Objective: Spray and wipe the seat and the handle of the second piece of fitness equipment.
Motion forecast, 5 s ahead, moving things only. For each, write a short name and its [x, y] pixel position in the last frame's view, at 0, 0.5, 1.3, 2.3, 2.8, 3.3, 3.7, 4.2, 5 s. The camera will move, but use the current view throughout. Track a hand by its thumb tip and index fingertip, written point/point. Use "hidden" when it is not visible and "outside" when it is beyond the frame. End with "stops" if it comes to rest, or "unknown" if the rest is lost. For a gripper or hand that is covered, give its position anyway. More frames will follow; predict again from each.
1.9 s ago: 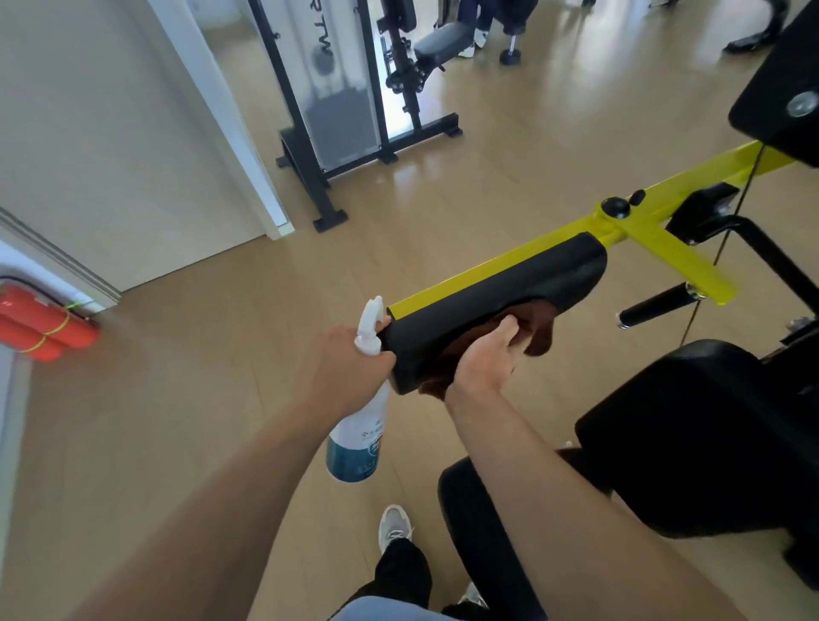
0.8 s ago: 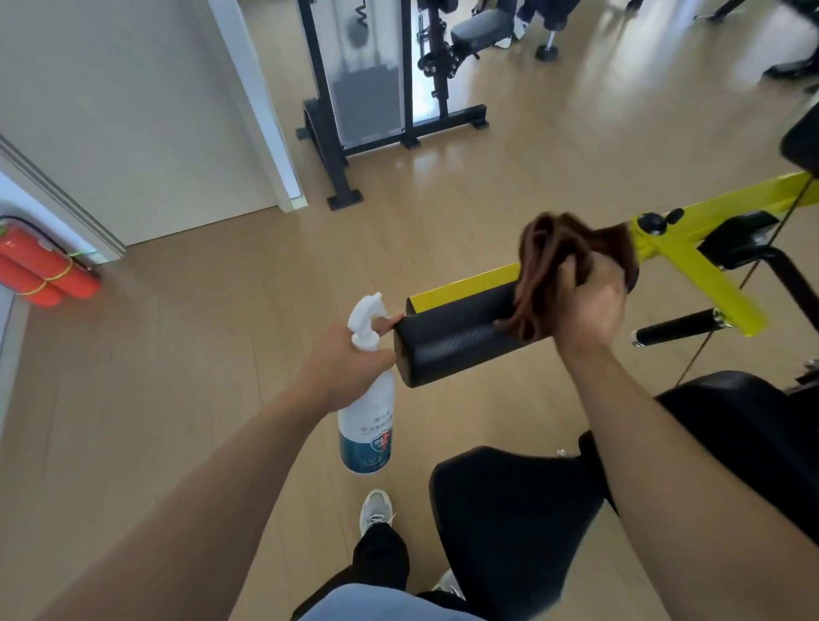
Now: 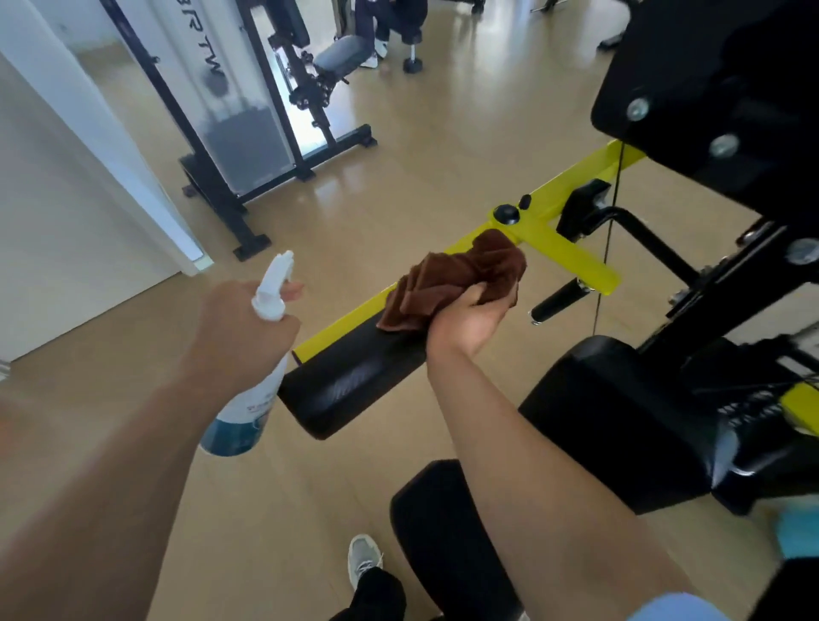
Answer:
white spray bottle with teal label: [252, 378] [311, 331] [277, 314] [228, 290] [337, 412] outside outside outside outside
brown cleaning cloth: [450, 279] [427, 326] [359, 349] [358, 355] [365, 494] outside outside outside outside
left hand: [287, 313]/[302, 292] [362, 304]/[369, 302] [311, 292]/[338, 288] [271, 255]/[280, 254] [384, 389]/[435, 384] outside outside outside outside
right hand: [481, 283]/[502, 270] [423, 345]/[445, 340] [353, 360]/[390, 358] [357, 363]/[385, 367] [397, 504]/[391, 498] outside outside outside outside

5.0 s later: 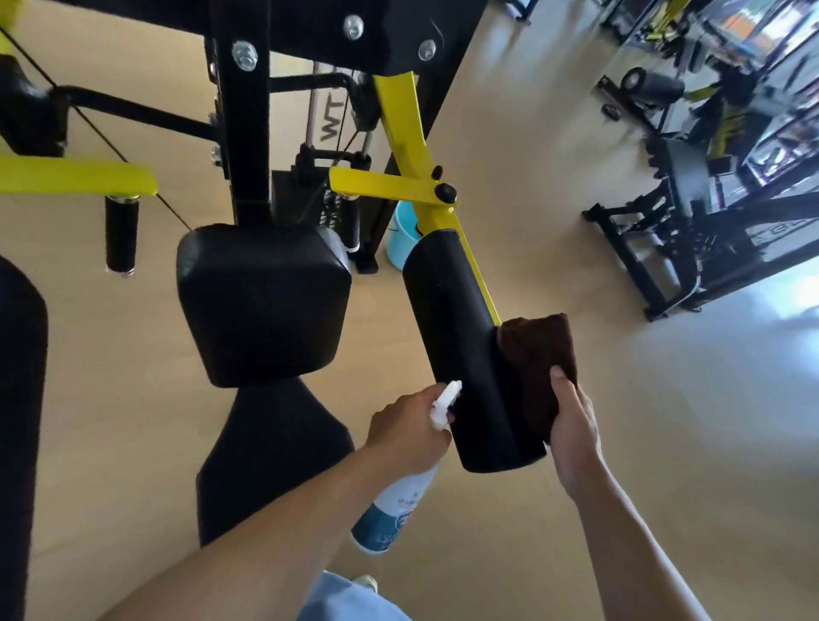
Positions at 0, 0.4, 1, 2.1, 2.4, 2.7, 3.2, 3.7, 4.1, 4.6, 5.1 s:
white spray bottle with teal label: [402, 484] [436, 570] [446, 586] [364, 423] [348, 443] [339, 444] [341, 433] [361, 432] [365, 417] [354, 437] [351, 497]
brown cleaning cloth: [537, 369] [560, 411] [537, 415] [418, 234] [439, 440] [411, 245] [424, 397] [479, 356] [445, 263] [426, 270] [415, 316]
left hand: [439, 430]/[458, 395] [478, 507]/[488, 471] [469, 506]/[473, 479] [384, 364]/[385, 340] [381, 382]/[384, 362] [377, 387]/[380, 367] [372, 377]/[373, 357] [393, 378]/[399, 357] [398, 363]/[405, 340] [378, 375]/[383, 353] [365, 419]/[369, 399]
right hand: [554, 369]/[531, 367] [570, 414]/[543, 418] [548, 412]/[524, 413] [407, 287]/[403, 269] [450, 493]/[442, 468] [403, 285]/[402, 270] [433, 425]/[423, 406] [461, 429]/[455, 395] [432, 317]/[429, 263] [414, 331]/[409, 303] [414, 349]/[406, 328]

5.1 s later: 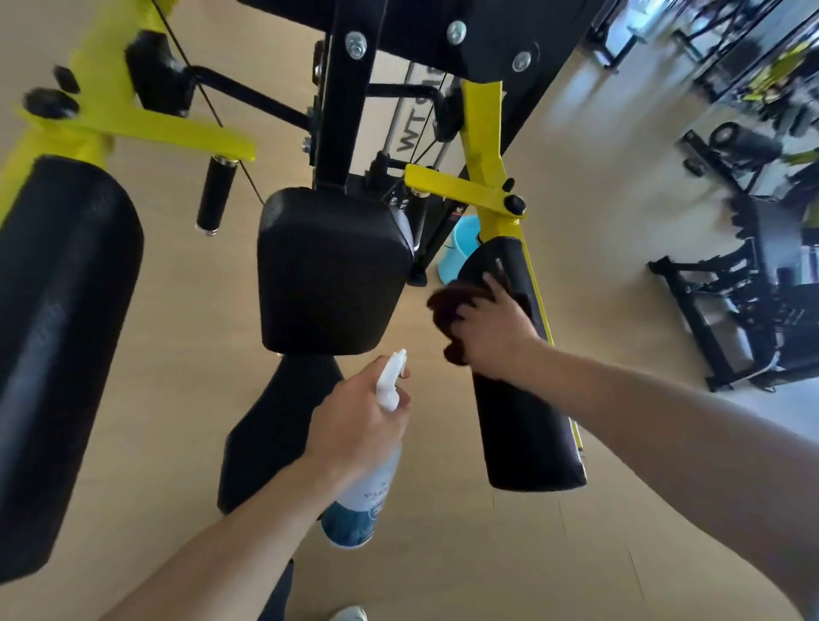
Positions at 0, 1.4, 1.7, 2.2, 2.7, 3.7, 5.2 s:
white spray bottle with teal label: [370, 470] [409, 415] [384, 406] [394, 437] [439, 508] [184, 270] [210, 329]
brown cleaning cloth: [461, 314] [492, 233] [443, 308] [467, 254] [500, 428] [426, 151] [279, 147]
left hand: [397, 397]/[404, 378] [432, 355]/[438, 333] [412, 348]/[415, 329] [413, 371]/[414, 350] [458, 429]/[452, 403] [191, 178]/[186, 166] [208, 256]/[205, 254]
right hand: [455, 346]/[450, 326] [465, 268]/[469, 243] [447, 352]/[444, 329] [450, 308]/[452, 292] [493, 487]/[483, 466] [441, 118]/[429, 121] [285, 112]/[295, 130]

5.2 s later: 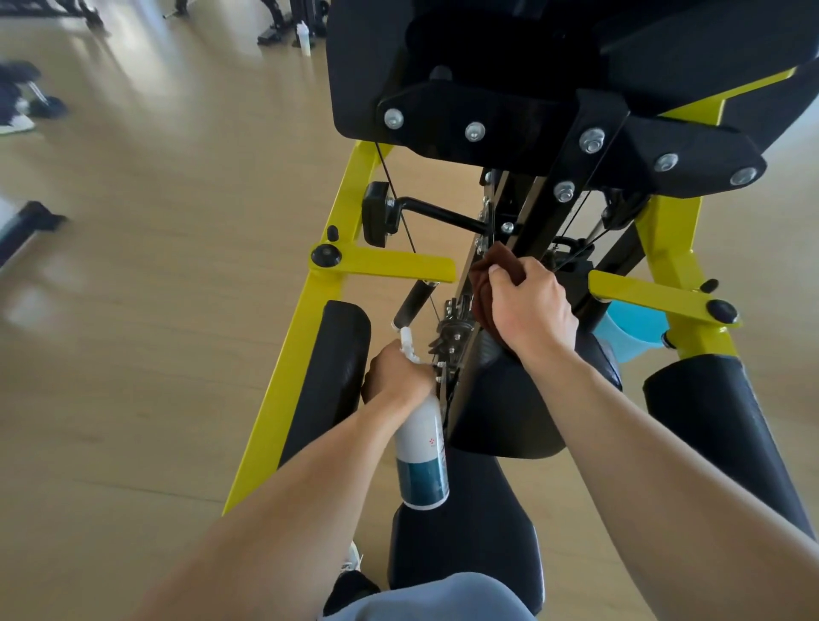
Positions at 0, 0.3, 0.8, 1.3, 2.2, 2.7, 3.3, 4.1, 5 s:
white spray bottle with teal label: [418, 433] [417, 352] [323, 255] [330, 282] [324, 282] [324, 288] [314, 291] [292, 296] [315, 268]
brown cleaning cloth: [494, 284] [491, 278] [461, 270] [411, 307] [422, 301] [409, 311] [397, 366] [397, 379] [426, 302]
left hand: [419, 366]/[417, 364] [431, 290]/[421, 292] [382, 221]/[386, 218] [379, 264]/[380, 255] [375, 271]/[378, 262] [371, 276]/[375, 266] [371, 283]/[389, 278] [353, 286]/[354, 280] [375, 253]/[372, 242]
right hand: [506, 260]/[506, 267] [499, 259]/[502, 266] [486, 242]/[473, 249] [409, 291]/[440, 281] [408, 286]/[428, 282] [396, 296]/[418, 289] [392, 363]/[404, 352] [394, 374]/[408, 363] [421, 301]/[457, 295]

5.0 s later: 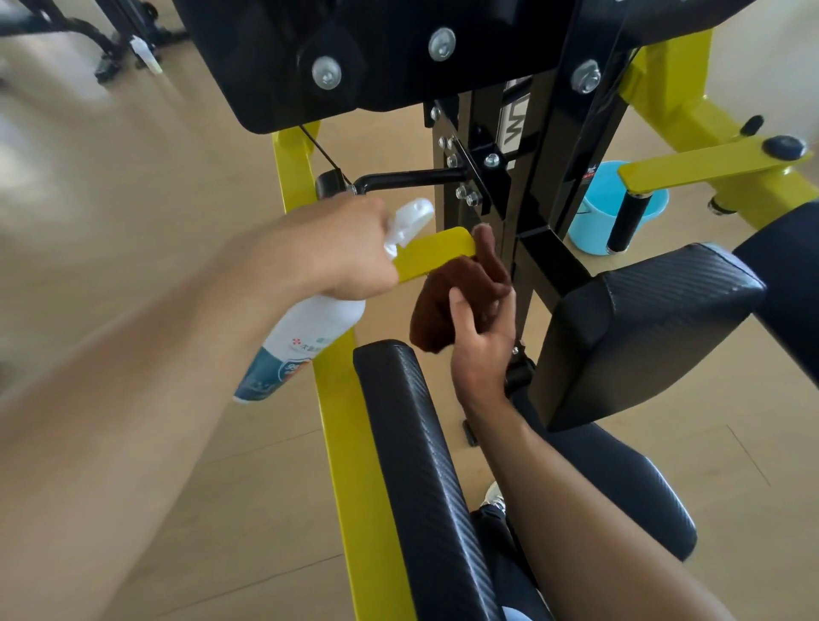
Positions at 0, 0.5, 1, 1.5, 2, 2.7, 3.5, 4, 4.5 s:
white spray bottle with teal label: [317, 320] [326, 337] [329, 337] [331, 338] [332, 338] [336, 342] [354, 326] outside outside
brown cleaning cloth: [458, 292] [439, 292] [439, 305] [435, 315] [430, 316] [434, 305] [591, 536] outside outside
left hand: [382, 265]/[372, 253] [378, 292]/[373, 274] [378, 292]/[376, 272] [381, 292]/[377, 273] [377, 290]/[375, 271] [377, 292]/[372, 278] [385, 280]/[384, 258] outside outside
right hand: [454, 294]/[488, 267] [425, 278]/[450, 261] [420, 295]/[443, 274] [412, 318]/[431, 302] [408, 331]/[423, 310] [418, 297]/[442, 281] [567, 495]/[576, 500] outside outside

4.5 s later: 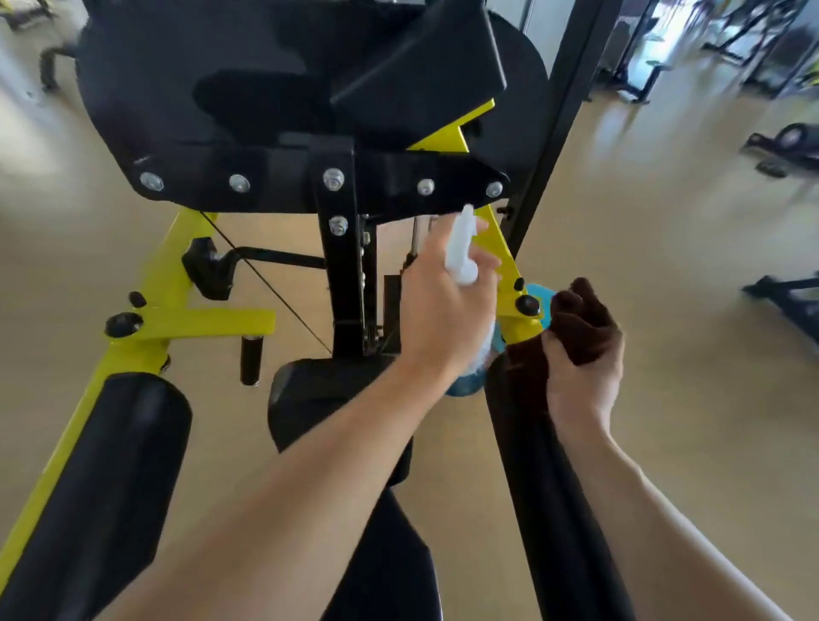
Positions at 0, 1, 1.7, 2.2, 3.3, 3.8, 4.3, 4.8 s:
white spray bottle with teal label: [471, 320] [474, 449] [467, 400] [347, 296] [344, 280] stops
brown cleaning cloth: [569, 333] [528, 328] [530, 328] [527, 327] [526, 328] [528, 328] [450, 371] [443, 335]
left hand: [481, 261]/[486, 231] [460, 395]/[461, 388] [462, 346]/[461, 331] [343, 239]/[303, 228] [371, 260]/[331, 256] [372, 244]/[287, 242] [417, 335]/[432, 288] [415, 340]/[440, 297]
right hand: [548, 340]/[581, 312] [518, 338]/[532, 317] [519, 337]/[534, 316] [516, 337]/[533, 318] [517, 335]/[534, 316] [519, 333]/[534, 315] [461, 348]/[459, 347] [421, 331]/[441, 323]

